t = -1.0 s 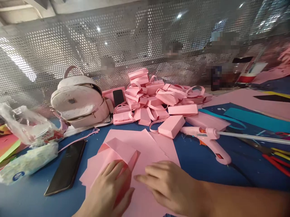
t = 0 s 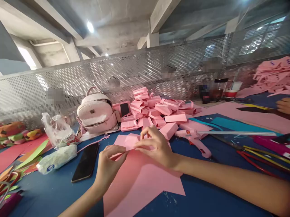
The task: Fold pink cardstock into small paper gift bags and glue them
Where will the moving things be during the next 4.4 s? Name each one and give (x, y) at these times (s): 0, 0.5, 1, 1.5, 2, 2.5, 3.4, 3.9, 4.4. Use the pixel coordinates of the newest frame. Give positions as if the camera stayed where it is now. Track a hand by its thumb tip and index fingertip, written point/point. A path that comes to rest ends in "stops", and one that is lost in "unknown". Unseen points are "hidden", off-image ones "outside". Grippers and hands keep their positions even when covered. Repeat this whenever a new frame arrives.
folded pink cardstock bag: (129, 146) (126, 143) (127, 148) (133, 164) (133, 160) (133, 162) (125, 162) (122, 141) (125, 150)
left hand: (126, 151)/(128, 153) (120, 146)/(124, 143) (125, 158)/(133, 150) (134, 196)/(143, 174) (151, 208)/(143, 175) outside/(143, 172) outside (111, 151)/(108, 154) (121, 145)/(124, 142)
right hand: (136, 146)/(134, 146) (133, 134)/(133, 136) (140, 139)/(139, 142) (148, 162)/(150, 166) (150, 145)/(148, 152) (149, 148)/(148, 154) (128, 139)/(126, 140) (140, 138)/(141, 136) (141, 146)/(138, 145)

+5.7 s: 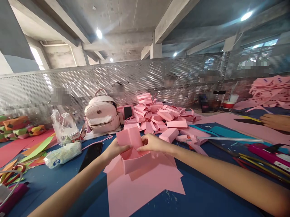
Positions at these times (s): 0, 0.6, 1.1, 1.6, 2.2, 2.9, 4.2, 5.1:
folded pink cardstock bag: (133, 150) (138, 142) (141, 144) (137, 142) (134, 147) (135, 156) (132, 157) (132, 158)
left hand: (134, 144)/(134, 137) (121, 130)/(120, 124) (139, 151)/(143, 137) (132, 146)/(132, 133) (134, 153)/(129, 129) (131, 180)/(123, 172) (134, 187)/(131, 175) unknown
right hand: (138, 151)/(140, 150) (138, 142)/(142, 144) (138, 139)/(140, 145) (142, 144)/(141, 136) (138, 150)/(135, 144) (139, 154)/(141, 162) (141, 164)/(139, 169) (142, 164)/(140, 167)

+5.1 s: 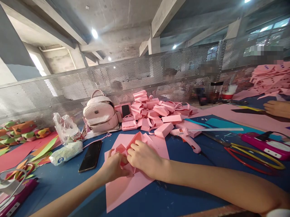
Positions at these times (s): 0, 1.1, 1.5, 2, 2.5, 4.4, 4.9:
right hand: (136, 157)/(134, 160) (125, 149)/(123, 150) (123, 149)/(125, 150) (123, 149)/(128, 150) (125, 144)/(127, 148) (126, 151)/(124, 146) (126, 165)/(119, 141)

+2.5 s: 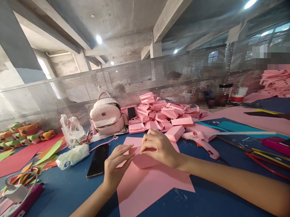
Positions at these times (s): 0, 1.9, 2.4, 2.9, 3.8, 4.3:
folded pink cardstock bag: (140, 157) hidden hidden (133, 152) (139, 160) (145, 164)
right hand: (139, 149)/(141, 153) (143, 157)/(138, 151) (144, 172)/(133, 145) (147, 156)/(147, 148) (156, 164)/(149, 158) (149, 170)/(152, 175)

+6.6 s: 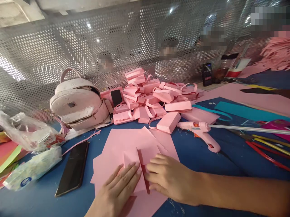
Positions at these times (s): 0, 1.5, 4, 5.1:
folded pink cardstock bag: (137, 169) (129, 155) (137, 155) (135, 162)
pink hot glue gun: (200, 131) (200, 131) (208, 139) (150, 160)
left hand: (131, 190)/(141, 172) (128, 165)/(130, 155) (125, 159)/(125, 147) (127, 163)/(127, 151)
right hand: (147, 188)/(152, 185) (137, 156)/(140, 161) (197, 148)/(190, 150) (149, 172)/(160, 170)

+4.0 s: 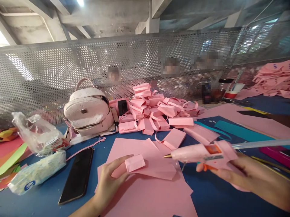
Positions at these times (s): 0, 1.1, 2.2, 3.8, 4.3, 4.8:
folded pink cardstock bag: (144, 166) (143, 173) (142, 173) (144, 173) (145, 173) (147, 172)
pink hot glue gun: (211, 157) (158, 176) (159, 175) (171, 174) (178, 172) (184, 173)
left hand: (132, 170)/(132, 158) (135, 174)/(135, 162) stops
right hand: (202, 165)/(195, 166) (166, 182)/(170, 182) (166, 183)/(178, 180) (174, 179)/(186, 182) (181, 179)/(175, 168) (186, 178)/(197, 185)

